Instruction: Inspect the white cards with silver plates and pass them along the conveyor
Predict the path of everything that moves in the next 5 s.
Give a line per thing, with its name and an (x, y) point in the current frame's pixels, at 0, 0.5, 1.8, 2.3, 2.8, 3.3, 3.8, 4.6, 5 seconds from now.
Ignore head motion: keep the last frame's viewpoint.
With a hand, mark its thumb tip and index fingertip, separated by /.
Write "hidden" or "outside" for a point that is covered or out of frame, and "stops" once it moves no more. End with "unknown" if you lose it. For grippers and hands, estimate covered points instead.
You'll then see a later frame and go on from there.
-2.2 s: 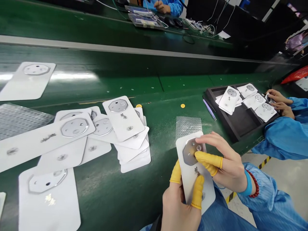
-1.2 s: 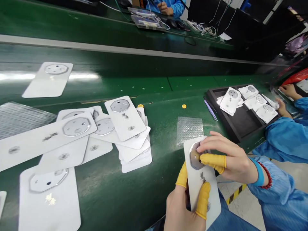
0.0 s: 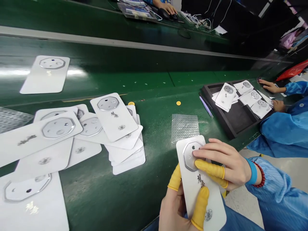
white card with silver plate: (201, 184) (197, 182) (189, 177) (179, 145) (173, 157) (171, 166) (172, 162) (144, 164) (177, 174)
clear plastic sticker sheet: (185, 128) (185, 128) (185, 128) (185, 128) (185, 128) (185, 128) (185, 128) (185, 128) (166, 138)
right hand: (213, 179)/(197, 167) (211, 182)/(196, 166) (191, 164)/(188, 148) unknown

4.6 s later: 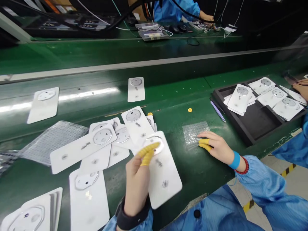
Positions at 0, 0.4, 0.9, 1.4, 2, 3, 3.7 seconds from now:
white card with silver plate: (161, 169) (190, 182) (190, 182) (190, 182) (190, 182) (190, 182) (192, 204)
clear plastic sticker sheet: (196, 135) (178, 147) (174, 148) (176, 151) (175, 148) (174, 147) (181, 141)
left hand: (154, 150)/(154, 141) (192, 153)/(194, 155) (183, 147)/(190, 156) (188, 153)/(188, 164) (186, 153)/(188, 158) (186, 153)/(187, 154) (191, 189)/(171, 161)
right hand: (200, 144)/(198, 144) (191, 157)/(184, 156) (195, 159)/(189, 158) (194, 160)/(190, 160) (198, 164)/(192, 163) (192, 164)/(188, 164) (202, 151)/(201, 152)

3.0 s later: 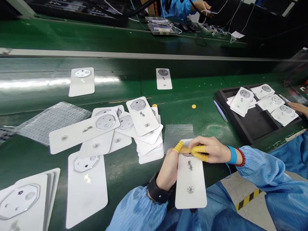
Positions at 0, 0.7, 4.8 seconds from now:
white card with silver plate: (191, 173) (192, 192) (164, 152)
clear plastic sticker sheet: (179, 138) (187, 131) (190, 127)
left hand: (188, 145)/(189, 147) (194, 176)/(173, 151) (169, 144)/(157, 122)
right hand: (195, 155)/(191, 155) (206, 142)/(206, 143) (198, 135)/(198, 134)

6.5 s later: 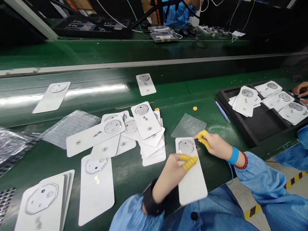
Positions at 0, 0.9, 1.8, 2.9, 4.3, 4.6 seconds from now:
white card with silver plate: (191, 171) (186, 193) (192, 203) hidden (195, 165) (195, 165)
clear plastic sticker sheet: (190, 128) (190, 128) (190, 128) (188, 133) (195, 135) (192, 134)
left hand: (200, 161)/(196, 168) (193, 181)/(170, 155) (197, 190)/(180, 158) unknown
right hand: (201, 141)/(197, 142) (192, 171)/(187, 174) (202, 190)/(190, 183) (194, 146)/(189, 141) (195, 159)/(195, 160) (199, 147)/(195, 149)

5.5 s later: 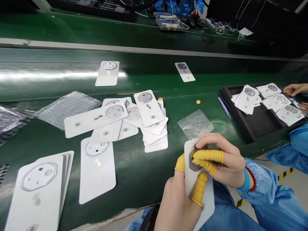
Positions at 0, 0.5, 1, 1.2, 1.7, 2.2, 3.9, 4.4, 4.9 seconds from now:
white card with silver plate: (199, 184) (202, 189) (203, 190) (202, 190) (203, 188) (226, 146) (256, 100) stops
white card with silver plate: (185, 72) (185, 72) (185, 72) (185, 72) (185, 72) (185, 72) (185, 72) (207, 69) (210, 58)
sheet of black dot stickers: (3, 174) hidden hidden hidden hidden hidden hidden hidden (195, 141)
left hand: (204, 177)/(193, 154) (211, 182)/(203, 164) (211, 184)/(201, 160) (212, 188)/(202, 164) (217, 181)/(203, 156) (199, 145)/(198, 141) unknown
right hand: (200, 160)/(196, 161) (204, 165)/(194, 164) (213, 168)/(193, 161) (219, 177)/(194, 168) (214, 181)/(196, 165) (226, 131)/(228, 111) (203, 107)/(201, 101) (209, 74)/(213, 73) (208, 64)/(209, 62)

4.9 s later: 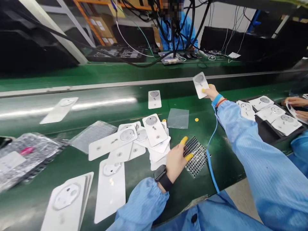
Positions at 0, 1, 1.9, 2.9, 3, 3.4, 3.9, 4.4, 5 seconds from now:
white card with silver plate: (201, 85) (191, 155) (191, 155) (195, 170) (195, 171) (198, 178) (197, 182) (198, 179) (199, 184)
sheet of black dot stickers: (194, 157) (198, 148) (196, 152) (202, 144) stops
left hand: (190, 154)/(188, 139) (196, 153)/(196, 157) (191, 151)/(189, 153) (202, 173)/(196, 161) (202, 174)/(196, 161) (203, 178)/(197, 165) (205, 179)/(197, 167) (197, 168)/(196, 167) (196, 172)/(197, 170)
right hand: (201, 88)/(202, 86) (207, 151)/(202, 145) (203, 155)/(197, 155) (198, 158)/(195, 158) (198, 158)/(196, 159) (205, 169)/(196, 166) (204, 180)/(196, 172) (204, 177)/(195, 167) (208, 176)/(197, 168)

